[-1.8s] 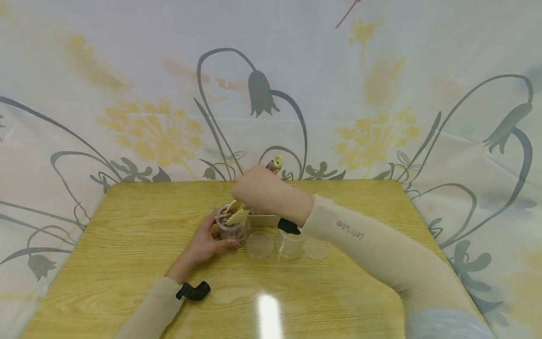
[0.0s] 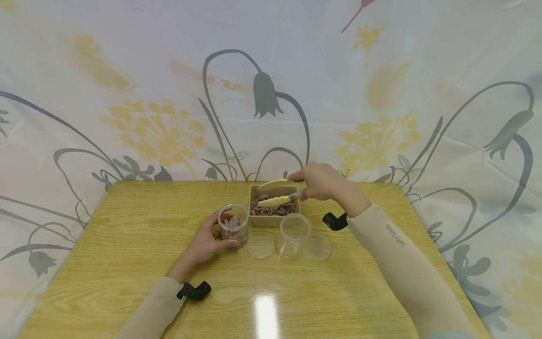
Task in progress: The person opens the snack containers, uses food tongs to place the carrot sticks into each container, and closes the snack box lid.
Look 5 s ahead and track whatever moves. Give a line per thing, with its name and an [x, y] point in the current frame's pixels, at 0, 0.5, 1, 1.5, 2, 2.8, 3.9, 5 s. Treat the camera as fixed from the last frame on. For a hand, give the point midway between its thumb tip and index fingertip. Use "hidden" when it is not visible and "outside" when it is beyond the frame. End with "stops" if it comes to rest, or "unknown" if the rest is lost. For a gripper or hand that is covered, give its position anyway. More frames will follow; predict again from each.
yellow-tipped food tongs: [294, 191] [299, 198] [300, 196] [302, 191] [299, 188] [285, 186] [260, 202] [242, 215]
bunch of purple snack sticks: hidden hidden [274, 204] [269, 199] [264, 192] [244, 191] [225, 218] [230, 225]
right hand: [295, 190] [303, 199] [304, 197] [306, 193] [303, 189] [289, 187] [267, 201] [252, 207]

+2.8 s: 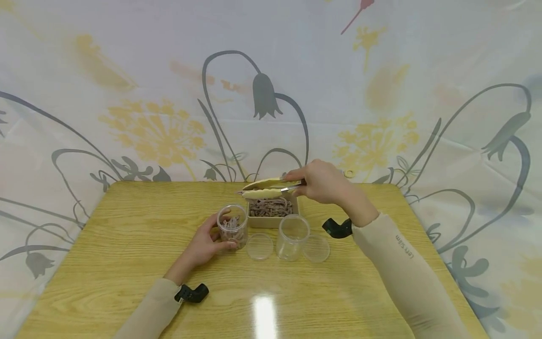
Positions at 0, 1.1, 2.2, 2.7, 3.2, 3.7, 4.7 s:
yellow-tipped food tongs: [285, 187] [259, 203] [241, 216] [245, 205] [264, 196] [267, 196] [303, 194]
bunch of purple snack sticks: [243, 192] [224, 219] [229, 226] [230, 224] hidden hidden hidden
left hand: [237, 226] [236, 225] [237, 227] [236, 228] [235, 228] [236, 228] [212, 223]
right hand: [289, 188] [266, 202] [251, 208] [262, 197] [274, 192] [277, 194] [307, 196]

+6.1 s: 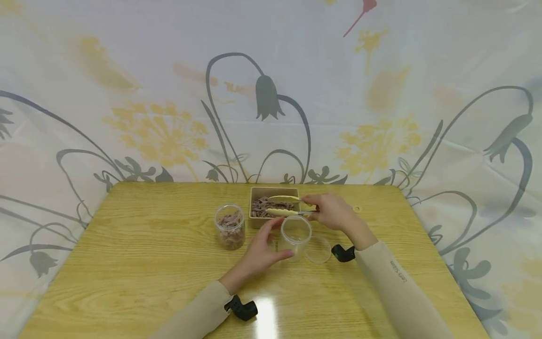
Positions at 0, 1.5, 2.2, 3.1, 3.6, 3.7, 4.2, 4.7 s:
yellow-tipped food tongs: [302, 206] [294, 203] [303, 200] [310, 196] [315, 193] [317, 192] [331, 198] [339, 209]
bunch of purple snack sticks: hidden [264, 209] [269, 205] [271, 197] [273, 193] [274, 193] [286, 199] [290, 214]
left hand: [292, 233] [303, 238] [298, 236] [289, 232] stops
right hand: [305, 207] [299, 206] [307, 202] [314, 197] [319, 194] [320, 193] [335, 200] [343, 211]

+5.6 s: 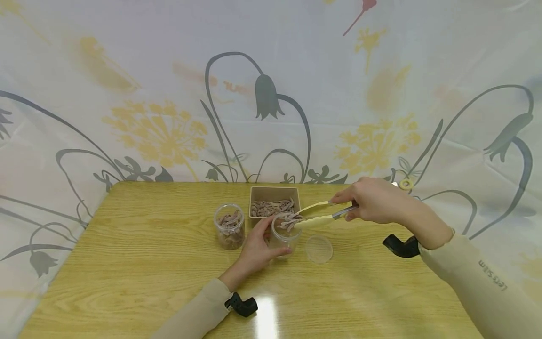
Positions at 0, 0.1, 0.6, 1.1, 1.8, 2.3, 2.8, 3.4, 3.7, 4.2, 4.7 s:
yellow-tipped food tongs: [335, 209] [335, 209] [331, 209] [327, 206] [323, 189] [307, 192] [301, 194] [300, 193] [301, 194] [299, 197] [296, 198]
bunch of purple snack sticks: [288, 220] [288, 220] [287, 223] [286, 238] [286, 238] [286, 238] hidden hidden hidden hidden hidden
right hand: [340, 211] [339, 212] [334, 211] [332, 208] [328, 192] [312, 195] [308, 194] [304, 194] [308, 195] [300, 199] [297, 203]

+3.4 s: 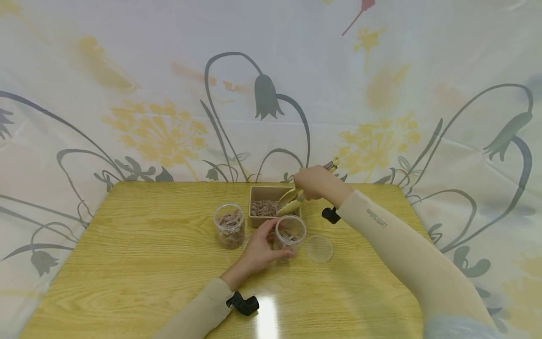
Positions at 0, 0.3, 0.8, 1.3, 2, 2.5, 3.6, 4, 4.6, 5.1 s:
yellow-tipped food tongs: [300, 193] [301, 194] [299, 196] [296, 198] [300, 198] [303, 192] [331, 208] [335, 218] [334, 218] [330, 203]
bunch of purple snack sticks: hidden hidden [269, 207] [265, 207] [267, 205] [268, 197] [284, 211] [288, 223] [286, 234] hidden
right hand: [304, 194] [308, 195] [300, 199] [297, 203] [303, 202] [307, 195] [334, 210] [337, 219] [337, 218] [333, 206]

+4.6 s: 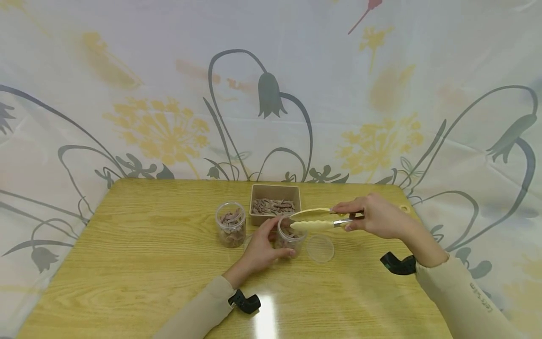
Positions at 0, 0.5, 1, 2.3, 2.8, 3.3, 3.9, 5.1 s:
yellow-tipped food tongs: [336, 218] [332, 203] [310, 198] [285, 197] [288, 197] [297, 191] [302, 188] [336, 210]
bunch of purple snack sticks: hidden hidden hidden [259, 207] [260, 205] [263, 200] [266, 193] [288, 215]
right hand: [339, 218] [335, 205] [313, 200] [290, 198] [292, 200] [300, 195] [306, 190] [339, 211]

